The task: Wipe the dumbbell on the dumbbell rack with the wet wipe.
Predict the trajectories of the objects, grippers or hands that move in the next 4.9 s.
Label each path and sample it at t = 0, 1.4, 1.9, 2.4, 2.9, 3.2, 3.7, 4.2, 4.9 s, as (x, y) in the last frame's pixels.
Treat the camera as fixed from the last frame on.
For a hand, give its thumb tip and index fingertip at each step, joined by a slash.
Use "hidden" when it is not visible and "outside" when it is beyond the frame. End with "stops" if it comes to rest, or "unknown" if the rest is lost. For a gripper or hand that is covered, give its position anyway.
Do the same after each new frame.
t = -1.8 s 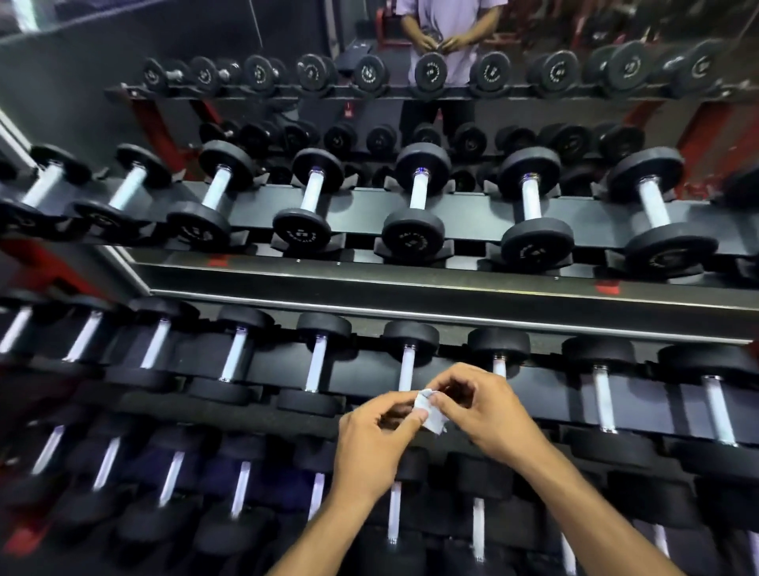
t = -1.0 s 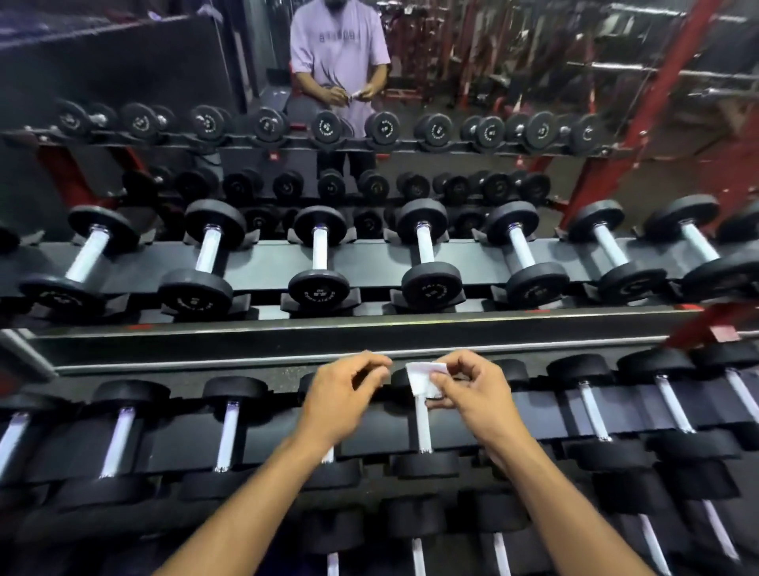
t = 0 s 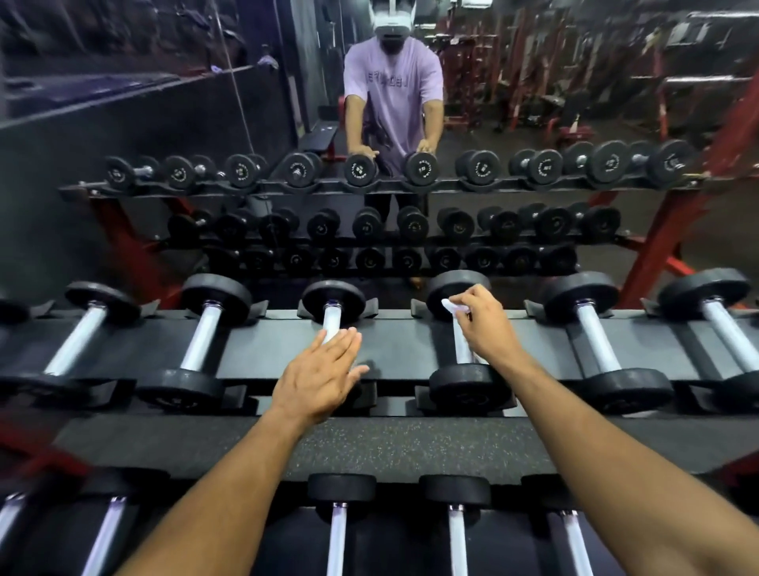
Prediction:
white wet wipe: (453, 306) (460, 353) (457, 328) (478, 323) (477, 349) (475, 349) (472, 332) (449, 323) hidden
right hand: (457, 310)/(451, 306) (461, 355)/(455, 352) (458, 333)/(455, 333) (478, 319)/(475, 320) (477, 361)/(478, 355) (479, 363)/(478, 357) (470, 340)/(474, 339) (457, 313)/(451, 318) (452, 348)/(453, 353)

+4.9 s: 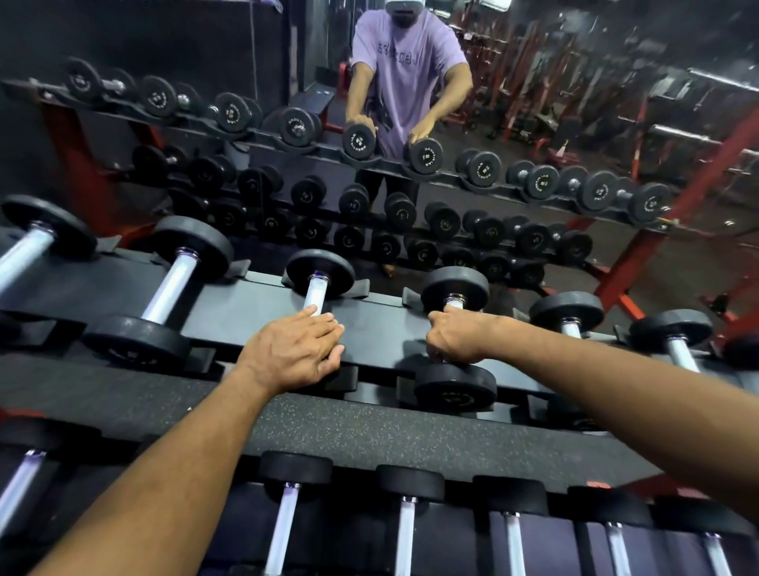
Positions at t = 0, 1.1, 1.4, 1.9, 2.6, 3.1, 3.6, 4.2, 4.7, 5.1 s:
white wet wipe: hidden (472, 327) (443, 320) (445, 349) (476, 352) (438, 389) (318, 383) (291, 334) (309, 318) (315, 289)
left hand: (338, 343)/(336, 322) (331, 340)/(332, 326) (330, 342)/(330, 329) (332, 342)/(329, 333) (338, 350)/(333, 349) (343, 361)/(346, 336) (153, 320)/(168, 281) (147, 317)/(163, 317) (159, 345)/(152, 286) (161, 343)/(158, 325)
right hand: (443, 345)/(443, 349) (473, 337)/(467, 333) (460, 324)/(441, 322) (463, 359)/(442, 356) (479, 356)/(475, 365) (447, 390)/(435, 371) (317, 387)/(304, 380) (289, 338)/(281, 333) (309, 326)/(305, 317) (319, 294)/(314, 290)

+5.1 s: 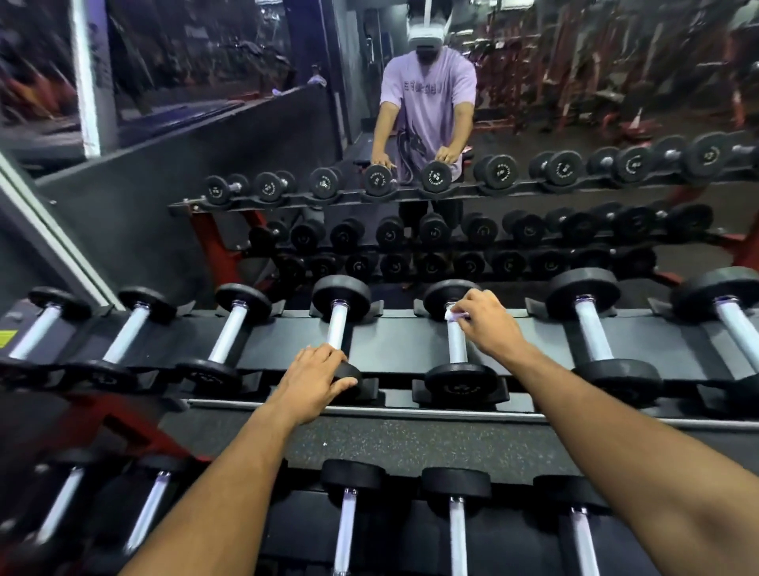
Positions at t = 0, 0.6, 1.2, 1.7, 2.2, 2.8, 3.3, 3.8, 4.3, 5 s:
white wet wipe: (454, 314) (453, 310) (450, 356) (451, 313) (450, 361) (461, 307) (468, 357) (464, 315) (461, 333) (447, 352)
left hand: (356, 375)/(342, 362) (353, 350)/(353, 330) (361, 361)/(348, 341) (371, 369)/(351, 339) (368, 365)/(351, 335) (368, 361)/(353, 333) stops
right hand: (460, 317)/(453, 314) (457, 318)/(453, 317) (451, 358)/(447, 355) (451, 321)/(448, 318) (454, 360)/(447, 359) (460, 310)/(460, 308) (470, 364)/(473, 362) (463, 323)/(463, 319) (456, 331)/(455, 330) (448, 360)/(444, 365)

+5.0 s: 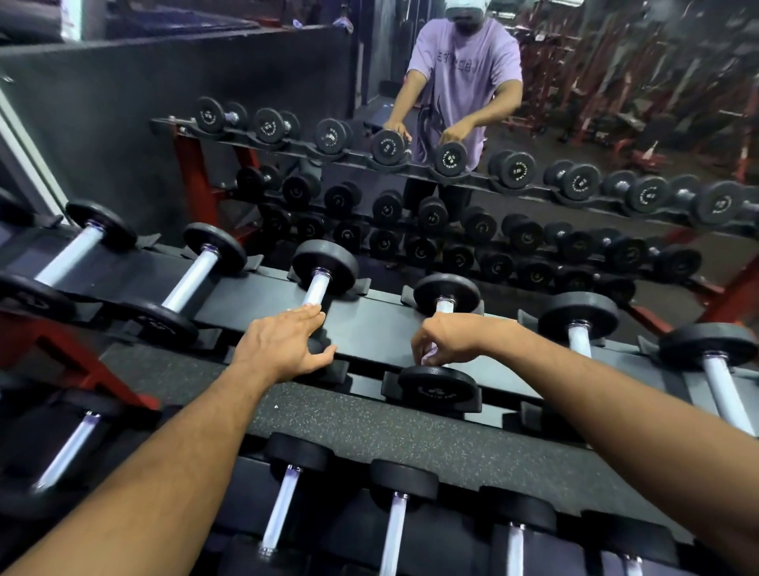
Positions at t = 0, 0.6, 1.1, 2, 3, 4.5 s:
white wet wipe: (429, 353) (434, 354) (459, 341) (451, 357) (485, 368) outside
left hand: (339, 341)/(330, 307) (338, 343)/(324, 317) (337, 343)/(325, 317) (336, 340)/(329, 307) (333, 349)/(317, 339) outside
right hand: (429, 361)/(423, 365) (432, 361)/(424, 363) (460, 334)/(457, 334) (449, 344)/(436, 349) (493, 367)/(474, 360) outside

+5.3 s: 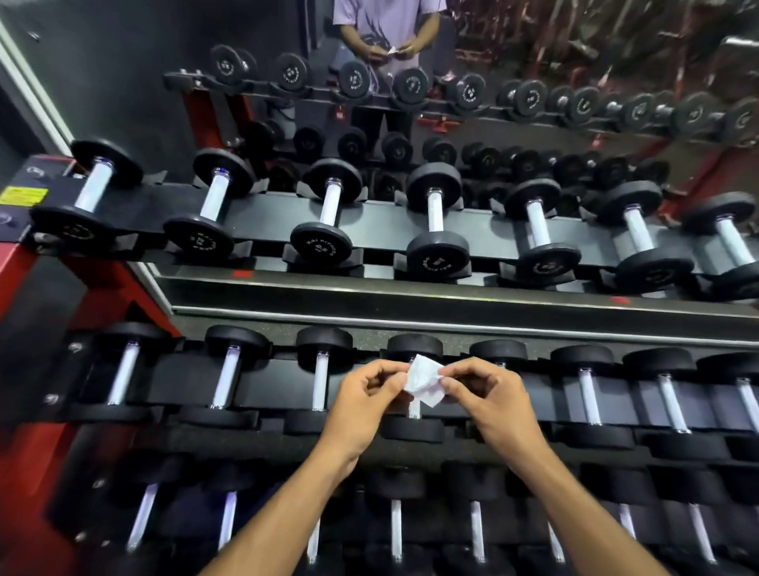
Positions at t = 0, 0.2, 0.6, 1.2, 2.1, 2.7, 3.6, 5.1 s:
white wet wipe: (425, 380) (441, 332) (476, 248) (435, 189) (434, 220) (433, 201) (451, 214) (447, 227)
left hand: (402, 377)/(411, 368) (384, 337)/(387, 317) (361, 221)/(349, 184) (354, 216)/(348, 189) (351, 213)/(349, 187) stops
right hand: (443, 378)/(441, 374) (460, 332)/(458, 332) (487, 244)/(487, 246) (443, 199)/(437, 196) (432, 223)/(433, 222) (433, 202)/(432, 202) (451, 215)/(449, 210) (444, 226)/(447, 228)

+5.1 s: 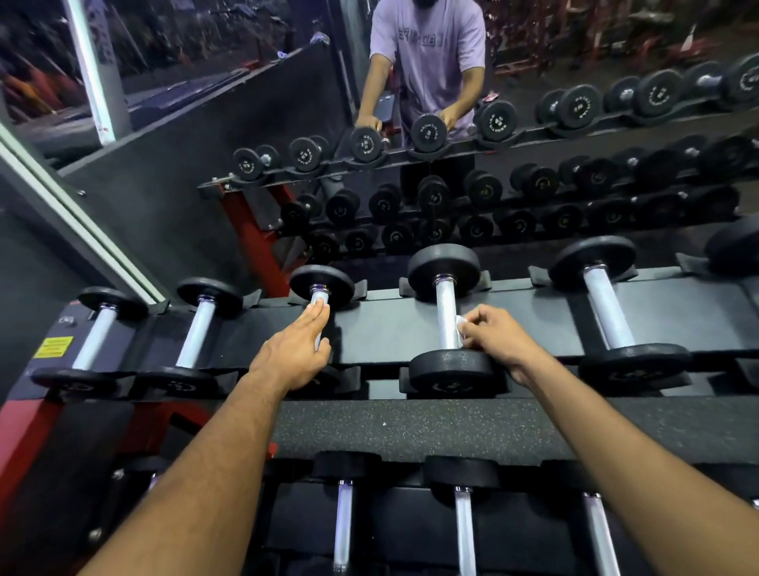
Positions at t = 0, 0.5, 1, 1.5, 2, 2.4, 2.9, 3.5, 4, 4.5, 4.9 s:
white wet wipe: (463, 327) (423, 300) (440, 298) (455, 297) (473, 295) (462, 304) (461, 305) (437, 320) (435, 306) (461, 342) (461, 325)
right hand: (458, 325)/(461, 329) (438, 297)/(436, 302) (443, 341)/(441, 353) (438, 303)/(441, 307) (481, 290)/(464, 290) (464, 303)/(456, 296) (464, 302)/(453, 302) (449, 323)/(433, 325) (451, 303)/(436, 302) (461, 342)/(467, 347) (463, 322)/(456, 318)

